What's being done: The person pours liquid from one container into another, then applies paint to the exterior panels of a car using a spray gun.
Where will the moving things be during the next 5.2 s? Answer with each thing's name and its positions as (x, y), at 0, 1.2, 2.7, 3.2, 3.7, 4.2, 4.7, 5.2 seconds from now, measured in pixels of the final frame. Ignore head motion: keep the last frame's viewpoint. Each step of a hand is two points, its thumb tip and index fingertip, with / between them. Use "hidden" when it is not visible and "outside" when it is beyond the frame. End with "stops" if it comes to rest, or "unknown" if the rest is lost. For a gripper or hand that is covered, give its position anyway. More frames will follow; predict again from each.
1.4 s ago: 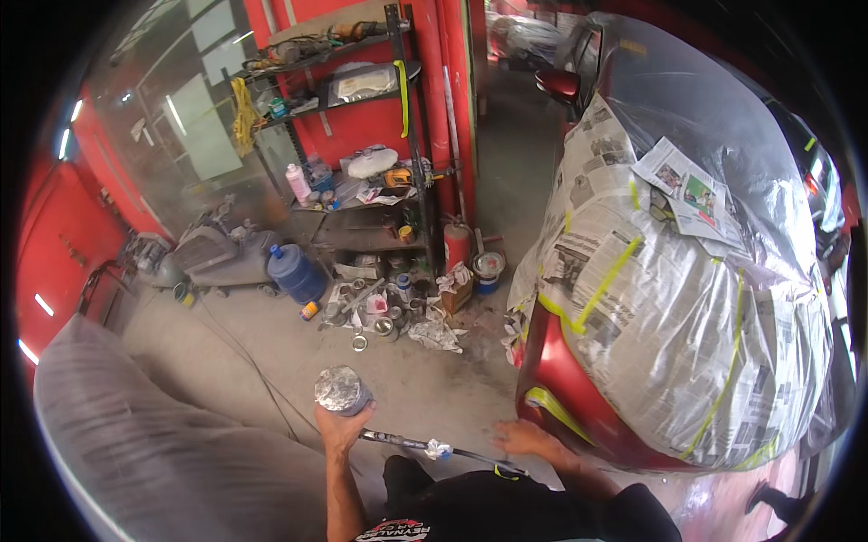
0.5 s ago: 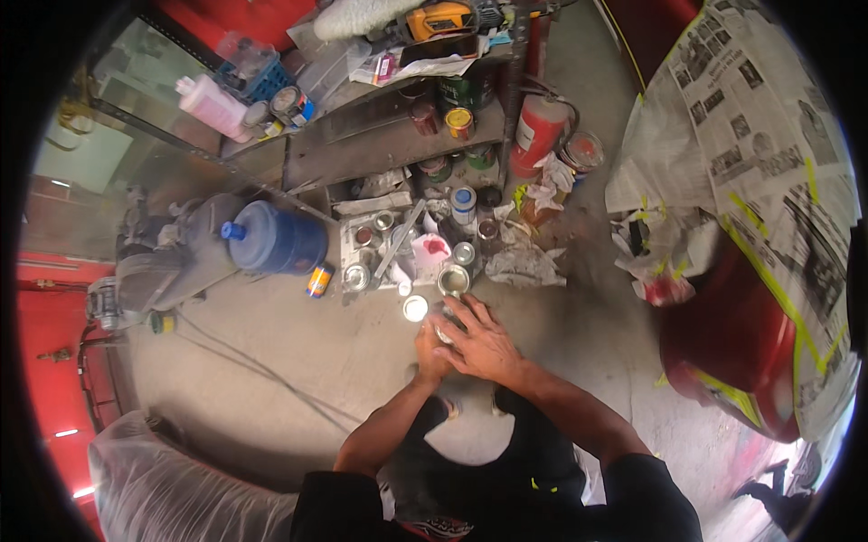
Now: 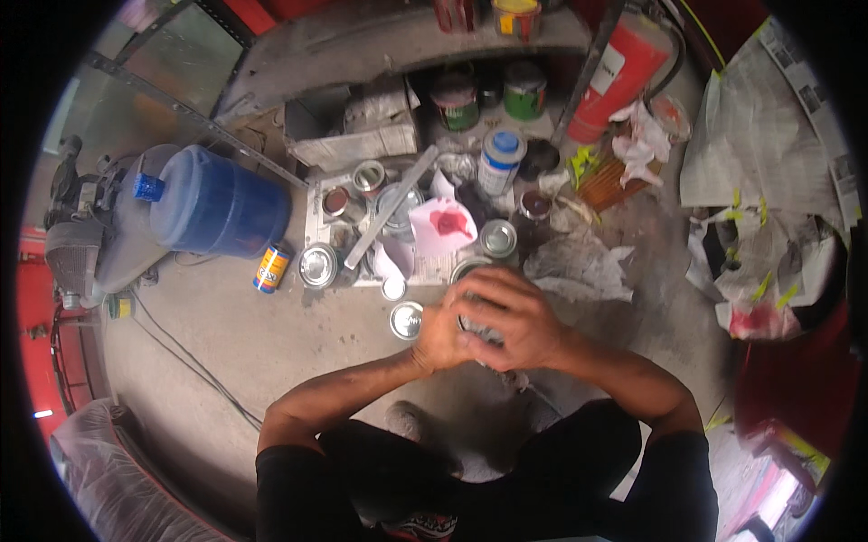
metal spray gun with cup: (480, 335) (416, 353) (463, 342) (461, 341) (463, 339) (465, 336) (439, 337) (417, 365)
paint-stained round cup lid: (479, 317) (581, 265) stops
large yellow and blue can: (469, 271) (479, 278) (494, 315) (491, 318) (485, 323) (481, 328) (506, 284) (470, 275)
air hose: (542, 398) (516, 406) (498, 448) (497, 450) (497, 448) (497, 446) (506, 440) (503, 427)
left hand: (494, 339)/(482, 279) (444, 363)/(406, 317) (479, 368)/(457, 301) (477, 369)/(455, 301) unknown
right hand: (478, 326)/(467, 301) (467, 307)/(507, 258) (528, 339)/(489, 308) (538, 339)/(478, 321) (535, 340)/(469, 325) (532, 343)/(470, 321) (509, 312)/(544, 240) (473, 303)/(498, 249)

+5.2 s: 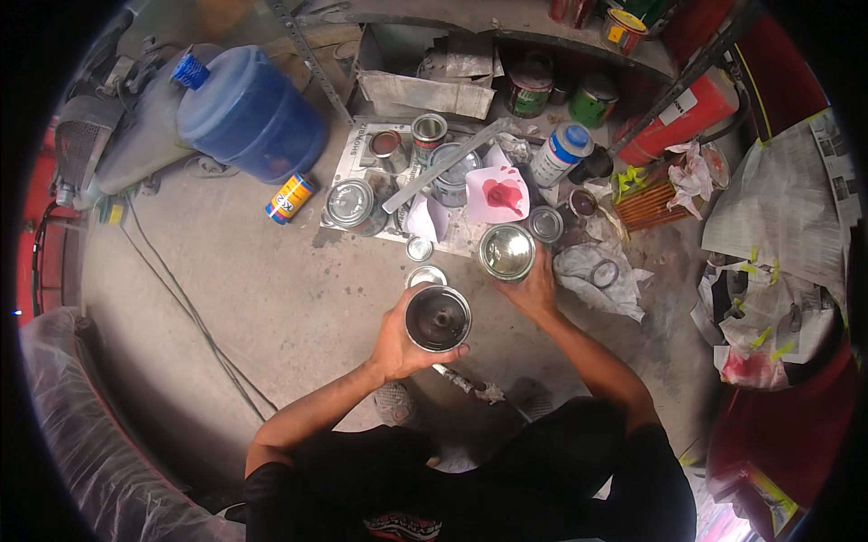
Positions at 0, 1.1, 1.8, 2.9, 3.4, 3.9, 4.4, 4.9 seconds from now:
metal spray gun with cup: (439, 329) (474, 320) (490, 316) (551, 280) (639, 401) (572, 458) (606, 465) (643, 449)
paint-stained round cup lid: (604, 274) (637, 275) (506, 304) (578, 280) (668, 416) (598, 481) (637, 506) (681, 479)
air hose: (519, 413) (539, 407) (545, 422) outside outside outside outside outside
left hand: (464, 350)/(436, 287) (493, 344)/(473, 277) (502, 348)/(507, 290) (562, 329)/(565, 299) (632, 433)/(668, 409) (568, 474)/(602, 457) (593, 474)/(631, 458) (640, 461)/(675, 446)
right hand: (496, 284)/(535, 236) (622, 277)/(646, 261) (508, 354)/(491, 308) (550, 316)/(568, 289) (658, 412)/(688, 398) (583, 477)/(612, 473) (616, 504)/(647, 507) (664, 482)/(690, 483)

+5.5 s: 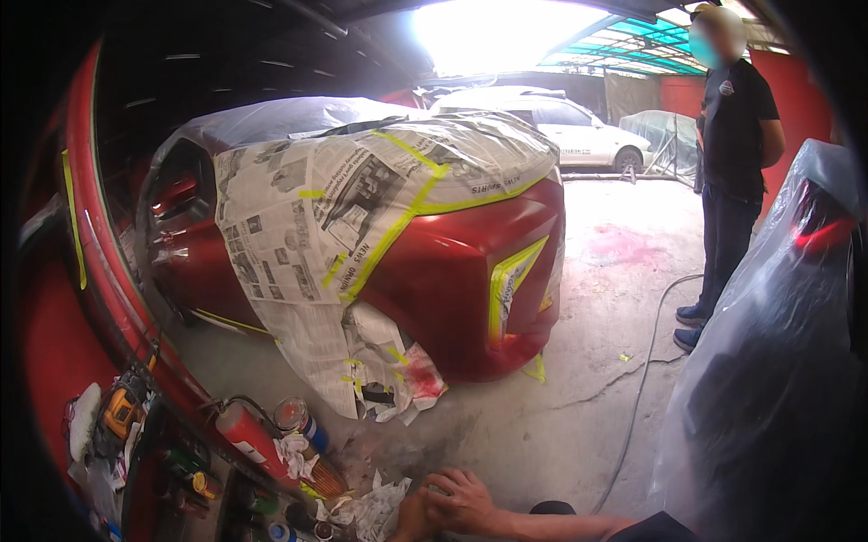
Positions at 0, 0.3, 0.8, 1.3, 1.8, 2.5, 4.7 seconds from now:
metal spray gun with cup: hidden hidden hidden (461, 495) (463, 430) (581, 51) (559, 95)
paint-stained round cup lid: hidden hidden hidden (459, 486) (471, 419) (567, 54) hidden
air hose: (642, 386) (644, 383) (645, 373) (638, 377) (611, 256) (652, 385) (585, 100)
left hand: (444, 516)/(435, 495) (450, 507)/(438, 485) (457, 509)/(448, 487) (469, 506)/(451, 474) (503, 420)/(468, 358) (607, 71)/(548, 47) (557, 91)/(556, 91)
right hand: (431, 511)/(423, 493) (434, 502)/(429, 484) (439, 500)/(431, 487) (459, 501)/(459, 456) outside (659, 381)/(642, 384) (586, 93)/(582, 90)

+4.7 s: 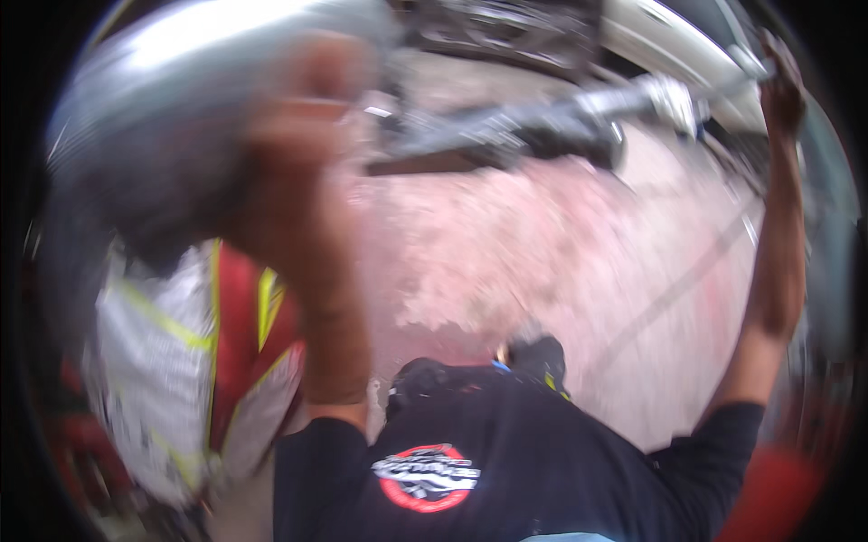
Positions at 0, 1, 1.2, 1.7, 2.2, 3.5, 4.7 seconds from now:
metal spray gun with cup: (319, 122) (483, 86) (457, 104) (338, 87) (276, 121) (278, 130) (268, 159)
paint-stained round cup lid: hidden (465, 60) (427, 76) (312, 58) (251, 102) (263, 99) (241, 138)
air hose: (739, 81) (563, 132) (548, 122) (446, 90) (363, 90) (352, 147) (343, 144)
left hand: (264, 119)/(252, 115) (505, 66)/(437, 59) (445, 103)/(410, 124) (409, 116)/(413, 112) (343, 124)/(345, 119) (315, 154)/(315, 151) (315, 161)/(309, 162)
right hand: (768, 65)/(762, 43) (509, 128)/(504, 133) (482, 120)/(485, 131) (356, 93)/(367, 108) (294, 119)/(306, 129) (287, 140)/(293, 148) (280, 152)/(287, 167)

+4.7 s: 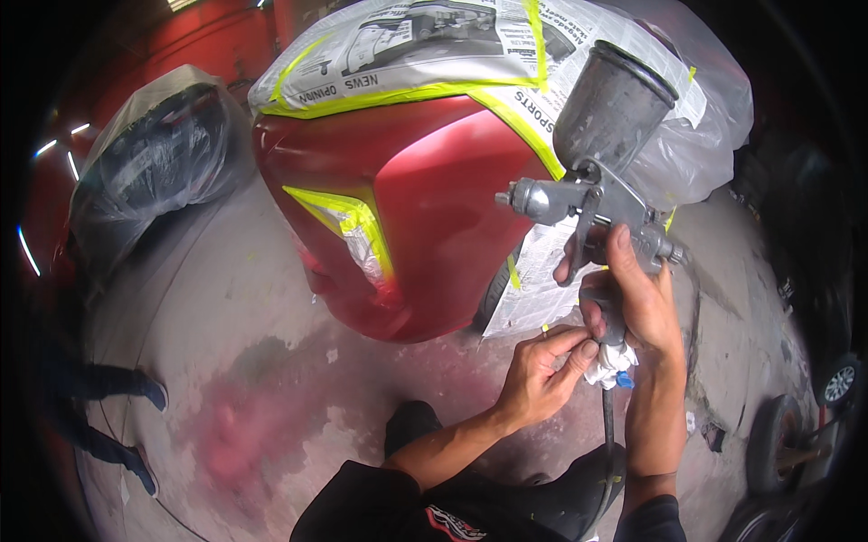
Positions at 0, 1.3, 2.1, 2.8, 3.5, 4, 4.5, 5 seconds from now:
metal spray gun with cup: (594, 183) (655, 225) (618, 257) (501, 318) (512, 336) (551, 343) (494, 363) (540, 374)
paint-stained round cup lid: (635, 70) (713, 175) (673, 213) (553, 233) (566, 273) (602, 300) (526, 307) (592, 351)
air hose: (609, 440) (586, 428) (580, 442) (541, 445) (535, 460) (528, 470) (514, 470) (498, 478)
left hand: (595, 349)/(598, 332) (476, 453)/(473, 443) (439, 470)/(432, 455) stops
right hand: (617, 217)/(578, 253) (633, 240)/(618, 257) (597, 284)/(584, 306) (496, 364)/(485, 368) (502, 370)/(495, 384) (523, 368)/(526, 373) (480, 395)/(484, 409) (516, 389)/(511, 393)

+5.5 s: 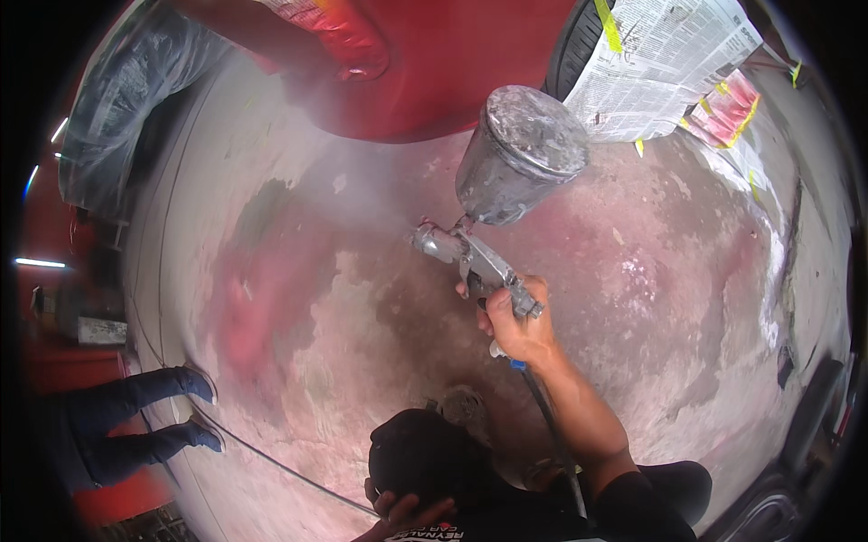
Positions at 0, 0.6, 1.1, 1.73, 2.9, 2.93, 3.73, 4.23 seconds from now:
metal spray gun with cup: (477, 230) (612, 208) (474, 250) (832, 222) hidden hidden hidden hidden
paint-stained round cup lid: (536, 130) (693, 189) (517, 185) hidden hidden hidden hidden hidden
air hose: (555, 434) (550, 417) (582, 478) outside hidden hidden hidden hidden
left hand: (456, 518)/(444, 502) (449, 519)/(438, 503) (464, 489)/(454, 471) (499, 507)/(522, 453) (109, 386)/(141, 371) (109, 362)/(135, 344) (139, 279)/(159, 247) unknown
right hand: (479, 288)/(471, 293) (587, 232)/(563, 235) (471, 304)/(479, 299) (828, 339)/(749, 356) unknown

